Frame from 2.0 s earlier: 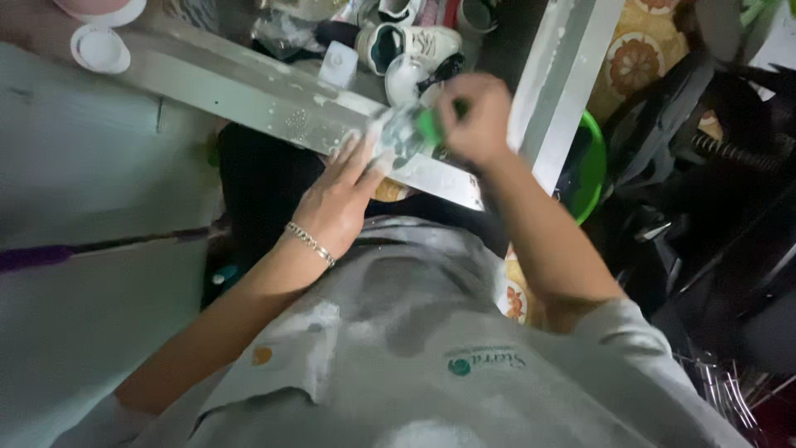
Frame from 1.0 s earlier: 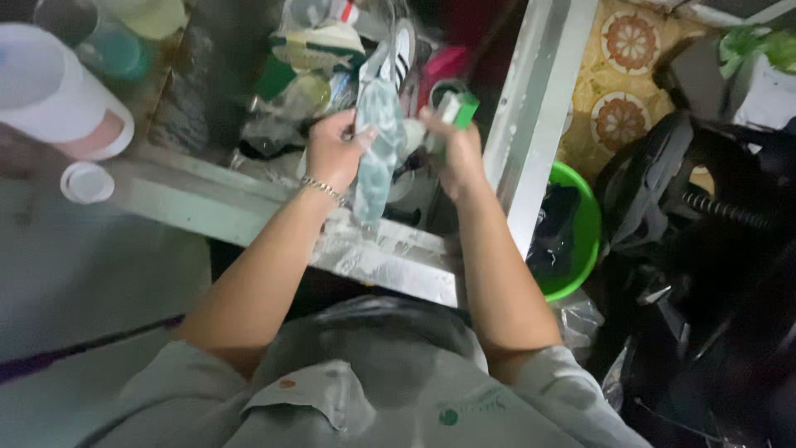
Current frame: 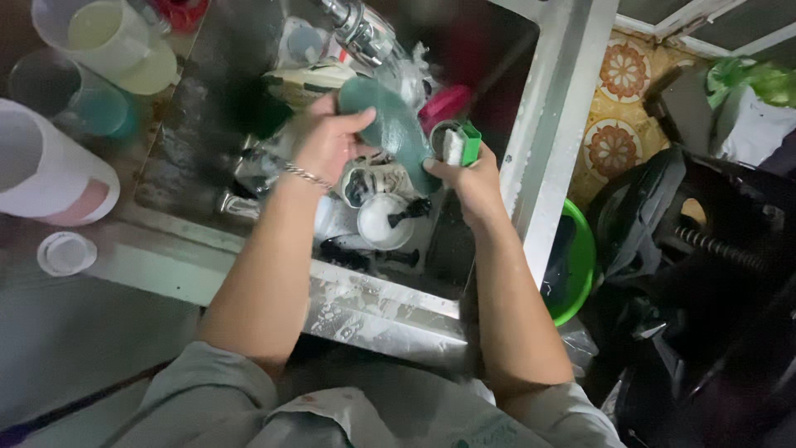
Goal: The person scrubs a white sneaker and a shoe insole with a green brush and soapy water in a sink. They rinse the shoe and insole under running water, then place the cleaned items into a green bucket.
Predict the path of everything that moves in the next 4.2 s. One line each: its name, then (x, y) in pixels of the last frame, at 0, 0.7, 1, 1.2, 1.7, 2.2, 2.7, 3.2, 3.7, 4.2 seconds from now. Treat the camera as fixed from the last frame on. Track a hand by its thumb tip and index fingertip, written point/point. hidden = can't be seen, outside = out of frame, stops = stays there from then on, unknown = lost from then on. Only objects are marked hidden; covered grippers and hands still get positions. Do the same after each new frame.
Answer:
green scrub brush: (463, 146) (401, 202) (353, 283) (372, 288) (360, 306) (337, 332) (360, 293) (386, 239) (406, 199) (327, 312)
teal shoe insole: (391, 128) (323, 253) (330, 286) (340, 280) (338, 274) (350, 264) (332, 282) (337, 276) (344, 270) (325, 276)
left hand: (379, 109)/(367, 96) (318, 275)/(304, 236) (346, 304)/(324, 255) (349, 310)/(326, 259) (350, 314)/(327, 257) (351, 319)/(327, 255) (344, 314)/(324, 251) (337, 304)/(319, 251) (343, 302)/(322, 250) (361, 297)/(347, 255)
right hand: (424, 164)/(445, 146) (394, 208)/(398, 182) (334, 301)/(338, 281) (355, 300)/(359, 287) (342, 319)/(344, 307) (324, 356)/(327, 336) (343, 307)/(345, 295) (378, 232)/(376, 219) (403, 221)/(407, 186) (317, 283)/(331, 285)

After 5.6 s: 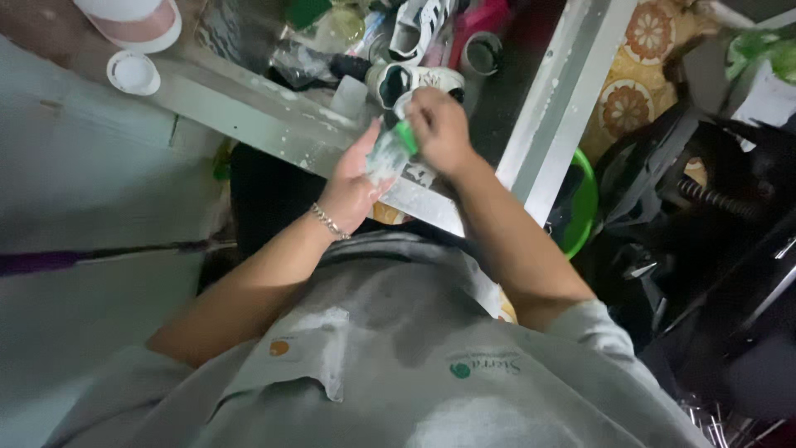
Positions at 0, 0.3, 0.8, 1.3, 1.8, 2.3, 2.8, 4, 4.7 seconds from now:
green scrub brush: (405, 137) (407, 135) (402, 150) (386, 169) (412, 143) (394, 164) (386, 165) (397, 152) (391, 162)
teal shoe insole: (387, 154) (389, 154) (385, 166) (373, 174) (389, 177) (386, 193) (388, 194) (397, 185) (391, 190)
left hand: (393, 178)/(384, 124) (389, 184)/(384, 125) (388, 185)/(385, 125) (377, 184)/(381, 134) (387, 202)/(385, 145) (394, 206)/(395, 159) (378, 185)/(379, 160) (392, 192)/(401, 164) (398, 188)/(391, 164)
right hand: (408, 105)/(413, 117) (409, 103)/(415, 116) (401, 118)/(407, 128) (383, 135)/(392, 151) (415, 114)/(426, 132) (390, 133)/(400, 148) (391, 132)/(395, 146) (405, 121)/(404, 138) (393, 131)/(391, 142)

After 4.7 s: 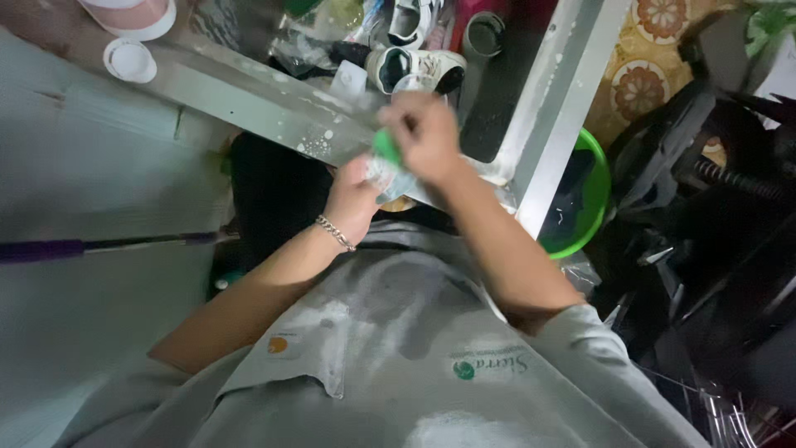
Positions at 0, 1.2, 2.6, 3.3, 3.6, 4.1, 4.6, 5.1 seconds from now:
green scrub brush: (387, 147) (414, 124) (376, 200) (419, 126) (428, 124) (411, 132) (478, 78) hidden
teal shoe insole: (391, 178) (396, 163) (411, 133) (389, 161) (395, 162) (376, 167) (385, 86) outside
left hand: (397, 175)/(390, 152) (406, 169)/(398, 140) (376, 173)/(383, 160) (385, 184)/(376, 161) (386, 178)/(372, 158) (386, 188)/(374, 165) (383, 87)/(387, 45) outside
right hand: (388, 115)/(387, 127) (419, 95)/(427, 112) (366, 167)/(373, 179) (426, 98)/(431, 114) (443, 97)/(441, 112) (420, 101)/(422, 110) (411, 57)/(400, 57) (451, 1)/outside

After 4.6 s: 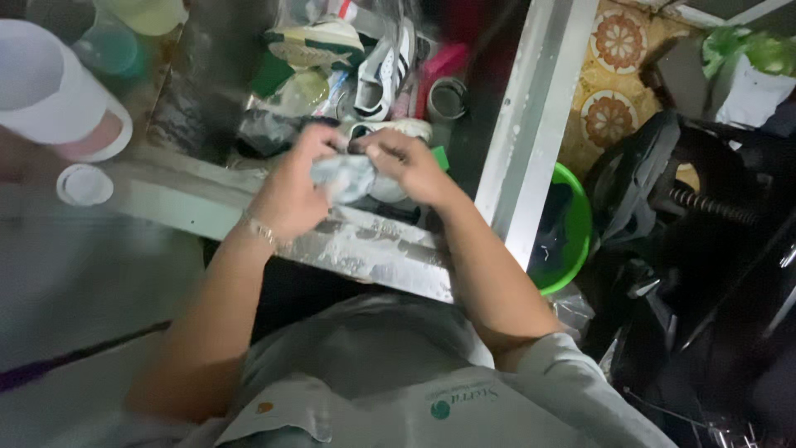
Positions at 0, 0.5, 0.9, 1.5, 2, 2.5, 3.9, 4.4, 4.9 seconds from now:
teal shoe insole: (345, 177) (400, 81) (397, 66) (358, 90) (349, 84) (387, 140) (415, 76) (409, 90) (406, 79)
white sneaker with teal lining: (391, 132) (391, 132) (391, 132) (391, 132) (356, 126) (386, 64) (369, 36) (383, 50) (380, 33)
left hand: (341, 182)/(341, 143) (389, 30)/(394, 30) (376, 18)/(380, 25) (332, 17)/(322, 6) outside (375, 20)/(389, 16) outside (347, 23)/(364, 16) (331, 12)/outside
right hand: (369, 146)/(359, 143) (403, 89)/(397, 84) (399, 74)/(395, 77) (351, 138)/(374, 99) (380, 112)/(376, 79) (385, 103)/(378, 73) (410, 105)/(417, 60) (398, 99)/(403, 85) (395, 89)/(402, 70)

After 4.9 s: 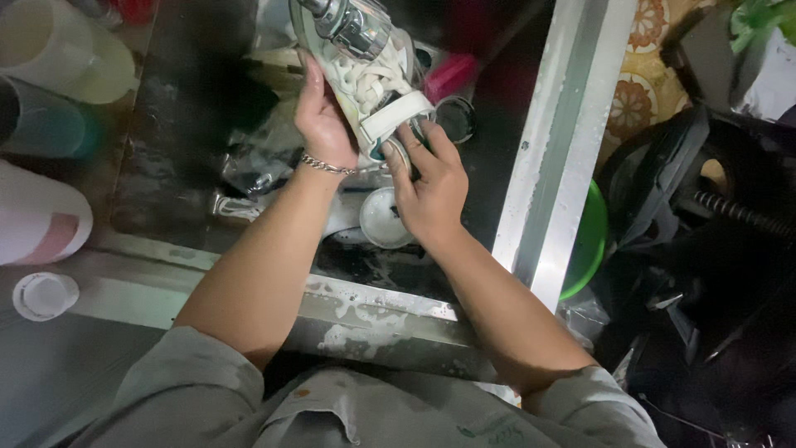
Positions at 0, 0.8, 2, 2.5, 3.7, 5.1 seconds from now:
teal shoe insole: (404, 137) (402, 142) (413, 173) (403, 171) (401, 136) (414, 113)
white sneaker with teal lining: (371, 85) (382, 86) (384, 98) (386, 101) (385, 77) (394, 94)
left hand: (310, 64)/(332, 28) (334, 66)/(347, 38) (341, 60)/(366, 41) (344, 58)/(373, 46) (379, 89)/(361, 48) (388, 97)/(396, 86)
right hand: (392, 149)/(399, 126) (390, 152)/(388, 123) (409, 146)/(410, 126) (402, 141)/(435, 125) (389, 101)/(389, 87) (406, 102)/(412, 93)

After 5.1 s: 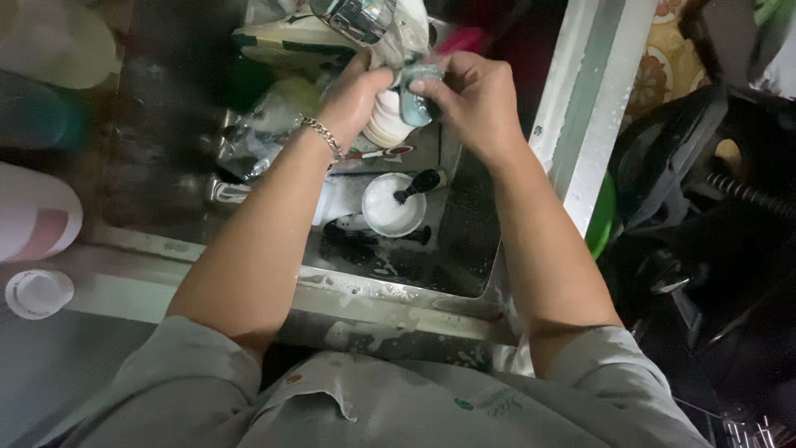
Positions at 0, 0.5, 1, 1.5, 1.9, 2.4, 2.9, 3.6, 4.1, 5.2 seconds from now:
teal shoe insole: (419, 96) (408, 97) (396, 88) (414, 108) (407, 103) (372, 121) hidden hidden hidden hidden
white sneaker with teal lining: (398, 75) (383, 76) (398, 63) (422, 59) (413, 56) (405, 56) (422, 48) (446, 67) (436, 121) (511, 25)
left hand: (391, 77)/(400, 65) (379, 68)/(386, 60) (382, 73)/(399, 49) (410, 87)/(406, 78) (383, 88)/(396, 68) (359, 104)/(355, 54) (387, 72)/(389, 61) (381, 70)/(387, 61) (377, 80)/(374, 92) (378, 143)/(371, 109)
right hand: (411, 84)/(417, 73) (401, 100)/(405, 60) (408, 82)/(415, 62) (418, 85)/(465, 22) (421, 72)/(415, 41) (407, 75)/(426, 43) (430, 55)/(457, 37) (435, 106)/(508, 50) (498, 134)/(456, 128) (537, 70)/(518, 57)

